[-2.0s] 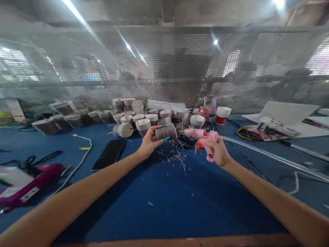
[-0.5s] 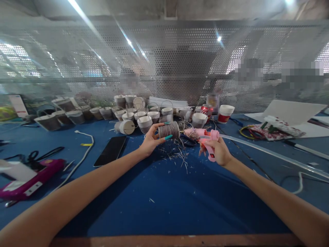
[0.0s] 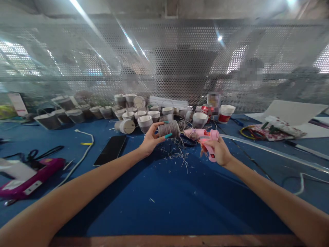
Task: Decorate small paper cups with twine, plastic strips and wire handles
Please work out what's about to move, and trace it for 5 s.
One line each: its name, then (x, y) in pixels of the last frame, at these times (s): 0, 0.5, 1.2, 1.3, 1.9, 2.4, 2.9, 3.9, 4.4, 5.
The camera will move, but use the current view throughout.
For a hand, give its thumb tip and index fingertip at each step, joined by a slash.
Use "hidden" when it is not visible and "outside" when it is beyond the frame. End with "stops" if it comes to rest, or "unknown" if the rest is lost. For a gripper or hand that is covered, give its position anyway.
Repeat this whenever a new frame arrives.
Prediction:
twine-wrapped paper cup: (169, 130) (168, 129) (167, 129) (166, 129) (168, 134) (171, 137) (172, 136) (177, 143) (178, 144) (179, 145)
pink hot glue gun: (205, 135) (204, 136) (206, 135) (205, 133) (198, 143) stops
left hand: (167, 137)/(164, 124) (167, 136)/(163, 124) (165, 133)/(162, 122) (164, 132)/(161, 121) (166, 132)/(164, 128) (170, 137)/(167, 131) (170, 137)/(166, 130) (174, 146)/(173, 134) (175, 148)/(174, 135) (174, 151)/(176, 137)
right hand: (203, 142)/(203, 149) (203, 142)/(204, 149) (203, 141)/(202, 149) (203, 139)/(205, 146) (192, 147)/(192, 137) (192, 146)/(189, 149) (190, 144)/(200, 156) (192, 139)/(194, 151) stops

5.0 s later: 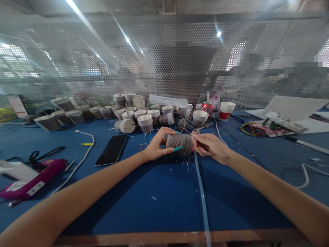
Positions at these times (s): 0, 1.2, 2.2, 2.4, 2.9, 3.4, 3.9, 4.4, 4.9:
twine-wrapped paper cup: (179, 143) (180, 144) (173, 134) (173, 135) (171, 129) (169, 126) (170, 128) stops
pink hot glue gun: (196, 142) (196, 142) (196, 142) (196, 142) (196, 142) (198, 141) (210, 130) stops
left hand: (175, 149)/(176, 135) (175, 153)/(177, 137) (163, 130)/(168, 128) (167, 134)/(168, 127) (168, 136)/(166, 127) (167, 135)/(163, 123) (170, 138)/(163, 124) stops
right hand: (194, 136)/(197, 148) (195, 137)/(196, 147) (205, 141)/(201, 131) (198, 147)/(197, 143) (203, 144)/(207, 132) (201, 146)/(203, 140) (203, 135)/(201, 143) (201, 135)/(201, 143) (201, 135)/(204, 145)

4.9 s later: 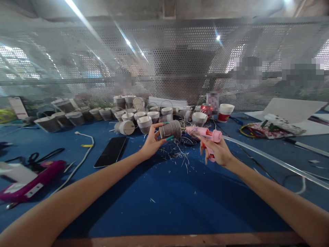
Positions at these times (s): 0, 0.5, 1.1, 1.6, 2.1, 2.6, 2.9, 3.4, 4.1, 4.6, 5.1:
twine-wrapped paper cup: (170, 130) (169, 130) (168, 128) (167, 128) (166, 129) (170, 134) (174, 138) (177, 142) (179, 145) stops
pink hot glue gun: (206, 133) (205, 134) (203, 135) (202, 135) (200, 139) (194, 148) stops
left hand: (169, 140)/(163, 126) (169, 138)/(162, 125) (167, 136)/(161, 124) (167, 135)/(160, 124) (162, 130)/(160, 123) (164, 133)/(166, 127) (167, 136)/(170, 131) (172, 141)/(174, 132) (174, 146)/(174, 135) (175, 149)/(175, 136) (175, 151)/(176, 137)
right hand: (200, 137)/(202, 147) (199, 138)/(202, 149) (197, 139)/(202, 150) (196, 140)/(202, 150) (200, 143)/(205, 140) (200, 137)/(198, 132) (185, 150)/(186, 147) (190, 139)/(194, 153) (189, 139)/(192, 150) (190, 139)/(197, 150) (190, 141)/(200, 150)

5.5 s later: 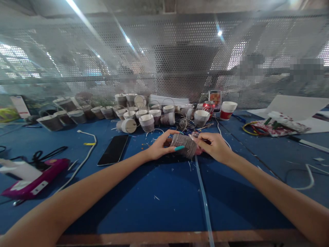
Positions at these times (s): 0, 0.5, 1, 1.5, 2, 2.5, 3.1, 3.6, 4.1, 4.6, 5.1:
twine-wrapped paper cup: (184, 145) (184, 146) (184, 146) (185, 142) (171, 127) (169, 127) (172, 130) stops
pink hot glue gun: (198, 146) (198, 146) (198, 146) (198, 146) (198, 144) (205, 132) (210, 131) (209, 132) (208, 132) stops
left hand: (178, 149)/(179, 134) (177, 150)/(180, 135) (177, 150)/(180, 134) (178, 151)/(179, 134) (169, 133)/(163, 121) (167, 132)/(160, 121) (169, 135)/(167, 123) stops
right hand: (193, 139)/(203, 148) (193, 139)/(203, 149) (194, 139)/(205, 149) (208, 127)/(205, 142) (200, 146)/(205, 139) (203, 139)/(207, 138) (208, 137)/(205, 140) (207, 138)/(204, 143) (207, 139)/(204, 142) (205, 139)/(204, 143) (204, 139)/(204, 144)

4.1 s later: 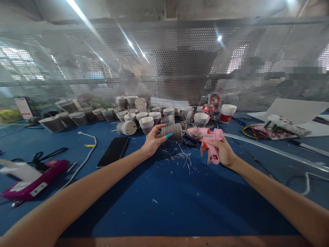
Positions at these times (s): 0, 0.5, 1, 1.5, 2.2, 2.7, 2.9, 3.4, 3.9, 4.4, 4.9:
twine-wrapped paper cup: (172, 132) (171, 132) (170, 131) (169, 130) (174, 137) (176, 139) stops
pink hot glue gun: (207, 135) (207, 136) (206, 136) (206, 134) (207, 144) stops
left hand: (169, 137)/(166, 126) (168, 137)/(166, 126) (167, 137)/(164, 125) (164, 132)/(164, 126) (166, 137)/(169, 129) (165, 139)/(170, 130) (166, 140)/(171, 131) stops
right hand: (206, 141)/(203, 144) (204, 142)/(203, 146) (204, 142)/(203, 147) (206, 139)/(209, 142) (203, 152)/(195, 155) (199, 152)/(195, 158) (200, 152)/(193, 157) (201, 150)/(195, 155) (201, 151)/(191, 157) (203, 147)/(195, 157) (206, 141)/(197, 154)

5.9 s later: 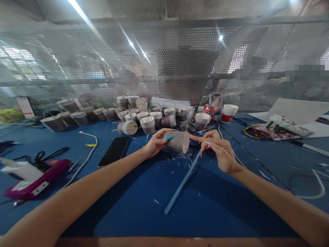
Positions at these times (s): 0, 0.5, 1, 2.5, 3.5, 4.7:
twine-wrapped paper cup: (178, 141) (178, 141) (178, 142) (178, 141) (176, 137) (177, 134)
left hand: (168, 141)/(173, 131) (168, 142)/(172, 131) (169, 142)/(173, 131) (167, 138)/(173, 132) (165, 133)/(172, 131) (169, 134)/(171, 129)
right hand: (210, 142)/(194, 142) (207, 145)/(199, 158) (208, 141)/(202, 154) (202, 155)/(196, 158) (202, 146)/(201, 156) (207, 132)/(207, 134)

